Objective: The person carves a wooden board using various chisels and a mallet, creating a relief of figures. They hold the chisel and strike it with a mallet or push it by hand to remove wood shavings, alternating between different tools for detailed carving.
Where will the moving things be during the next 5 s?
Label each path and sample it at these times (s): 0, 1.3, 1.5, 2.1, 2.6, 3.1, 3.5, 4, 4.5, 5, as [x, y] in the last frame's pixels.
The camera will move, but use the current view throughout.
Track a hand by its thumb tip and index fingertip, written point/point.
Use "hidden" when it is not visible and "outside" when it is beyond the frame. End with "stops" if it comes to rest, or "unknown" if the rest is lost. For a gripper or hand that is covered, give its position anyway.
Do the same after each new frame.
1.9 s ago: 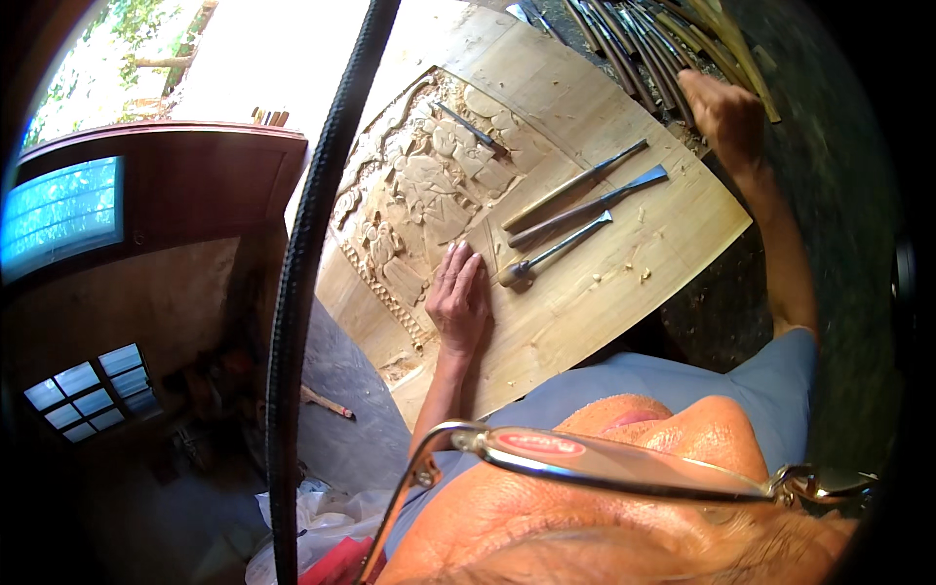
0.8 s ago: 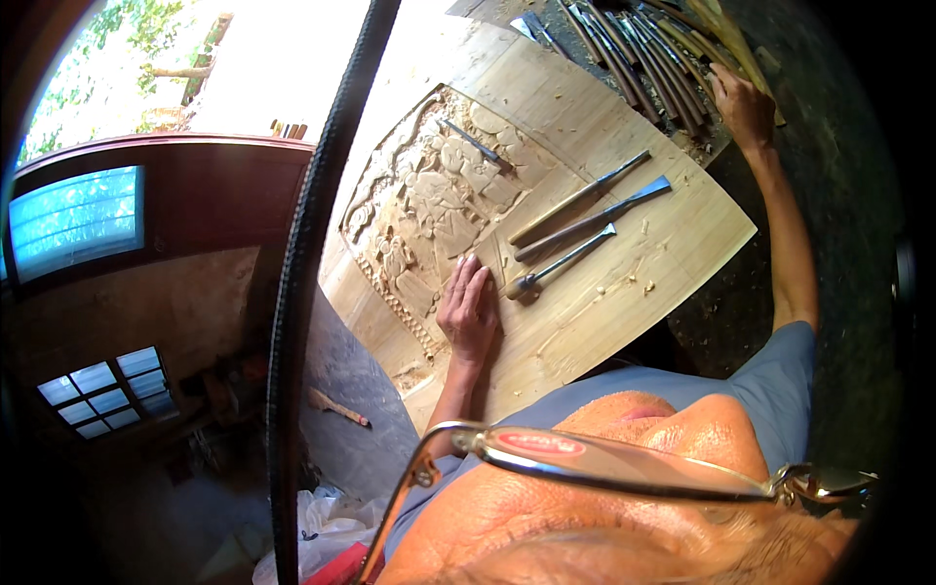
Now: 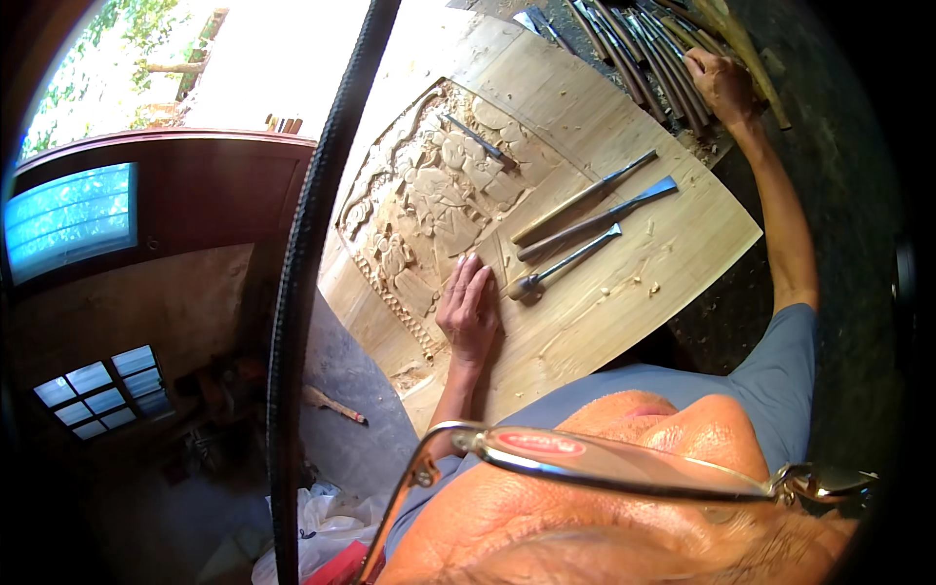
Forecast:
right hand: [687, 57]/[689, 53] [648, 60]/[656, 57] [687, 61]/[694, 59] [678, 65]/[687, 63] [668, 70]/[679, 70] [666, 69]/[666, 57] [631, 49]/[643, 41] [626, 49]/[628, 38] [686, 46]/[694, 49] [687, 59]/[694, 61]

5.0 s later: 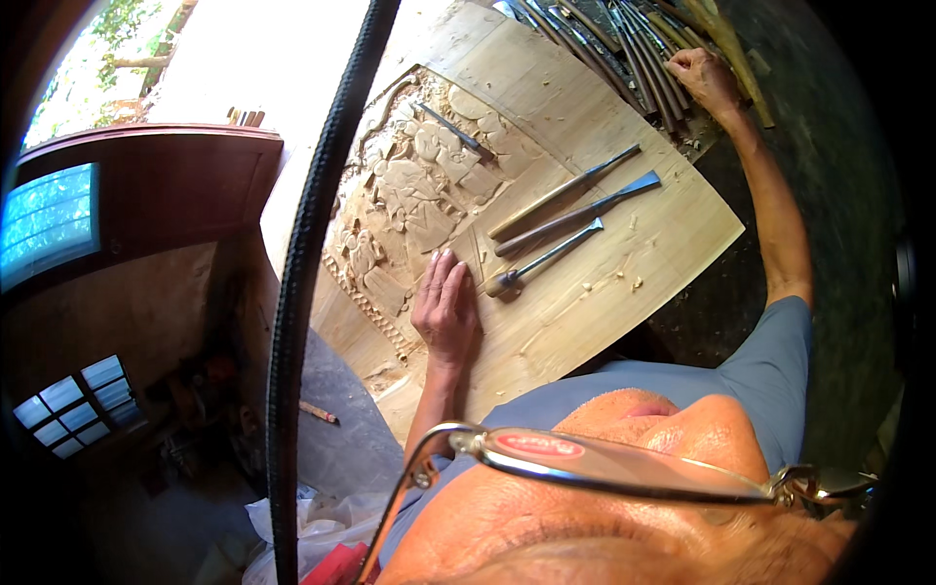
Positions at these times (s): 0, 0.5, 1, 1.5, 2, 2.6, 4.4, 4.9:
narrow chisel with brown wooden handle: hidden outside outside outside outside [494, 289] [381, 290] [369, 290]
left hand: [464, 277]/[462, 264] [467, 275]/[463, 263] [471, 271]/[465, 260] [469, 270]/[464, 259] [494, 350]/[463, 320] [491, 316]/[485, 306] [357, 267]/[361, 252] [343, 270]/[349, 255]
right hand: [669, 57]/[675, 58] outside outside outside outside [553, 279]/[544, 266] unknown

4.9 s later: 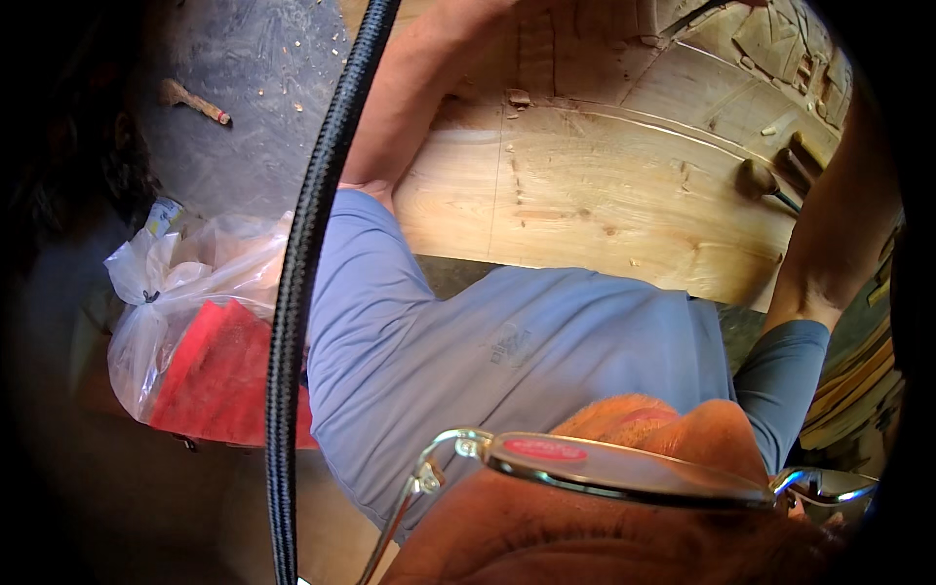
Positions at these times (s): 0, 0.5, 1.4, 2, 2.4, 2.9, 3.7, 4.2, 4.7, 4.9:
narrow chisel with brown wooden handle: [705, 9] [804, 188] [561, 146] [560, 162] [557, 164] [556, 158] [550, 159] [689, 216] [750, 205] [749, 196]
left hand: outside [688, 175]/[722, 117] [377, 246]/[484, 142] [418, 238]/[503, 136] [414, 244]/[503, 138] [426, 216]/[501, 130] [424, 210]/[493, 134] [541, 206]/[544, 157] [618, 216]/[638, 190] [627, 220]/[651, 203]

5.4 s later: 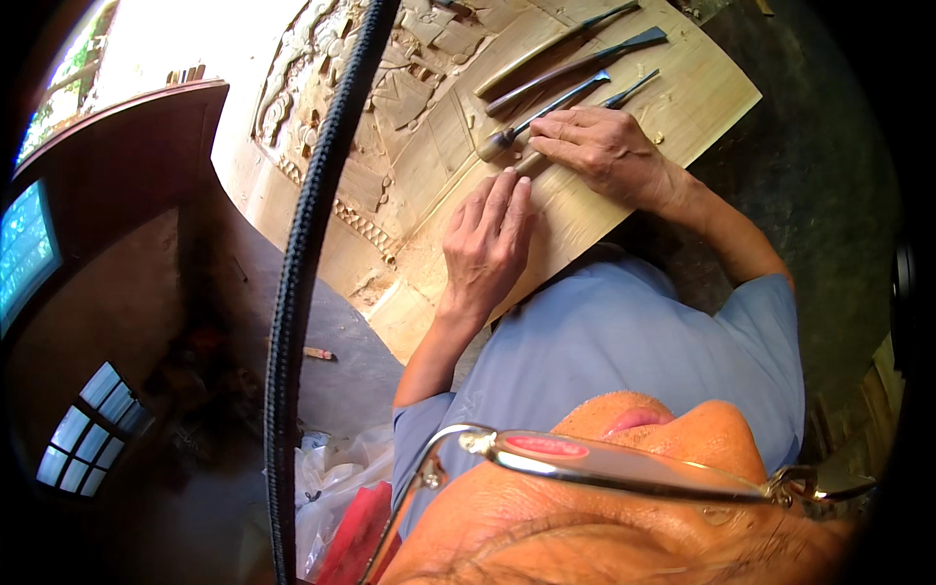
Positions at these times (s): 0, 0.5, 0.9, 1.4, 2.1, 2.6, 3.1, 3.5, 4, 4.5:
left hand: [528, 213]/[524, 182] [509, 185]/[519, 158] [557, 220]/[552, 197] [560, 224]/[552, 202] [555, 225]/[550, 205] [555, 226]/[550, 206] [553, 229]/[548, 210] [534, 220]/[530, 198] [493, 178]/[490, 157] [485, 119]/[471, 95]
right hand: [560, 150]/[543, 137] [618, 91]/[594, 74] outside outside outside outside outside outside [661, 58]/[663, 46] [643, 87]/[645, 78]

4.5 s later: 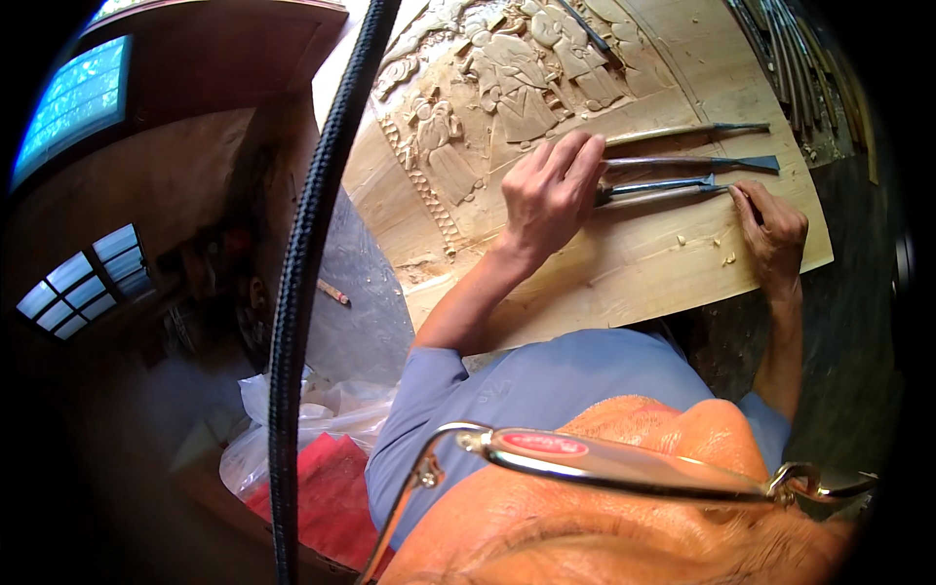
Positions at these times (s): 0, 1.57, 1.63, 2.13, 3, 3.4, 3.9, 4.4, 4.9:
left hand: [600, 163]/[599, 139] [604, 141]/[597, 133] stops
right hand: [734, 193]/[740, 185] [778, 83]/[781, 83] [784, 87]/[787, 87] [833, 112]/[839, 113] [810, 100]/[821, 114] [816, 98]/[822, 111] unknown

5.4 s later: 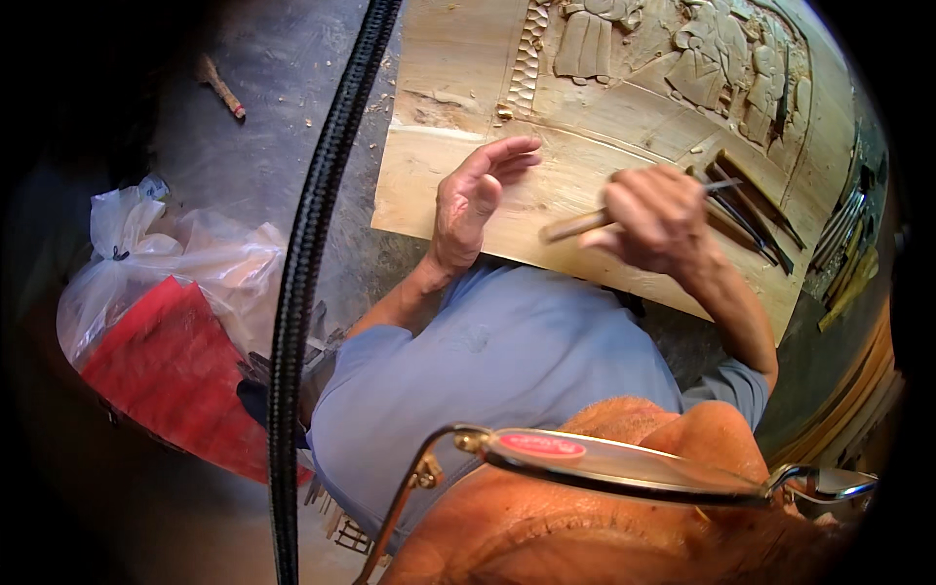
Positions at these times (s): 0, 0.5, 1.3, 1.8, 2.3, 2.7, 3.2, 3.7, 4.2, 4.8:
small gouge with tan wooden handle: [638, 209] [560, 128] [564, 134] [566, 135] [565, 138] [567, 135] [566, 141] [565, 140] [566, 138] [569, 133]
left hand: [494, 186]/[527, 145] [489, 204]/[518, 135] [487, 213]/[520, 149] [503, 205]/[522, 153] [520, 205]/[523, 157] [526, 195]/[523, 154] [520, 209]/[515, 160] [523, 206]/[518, 158] [526, 205]/[533, 201] [527, 197]/[535, 166]
right hand: [577, 240]/[627, 207] [496, 207]/[526, 191] [480, 217]/[518, 197] [486, 213]/[521, 199] [489, 209]/[529, 204] [490, 207]/[531, 201] [487, 212]/[528, 207] [488, 209]/[529, 205] [491, 205]/[529, 202] [495, 198]/[532, 196]

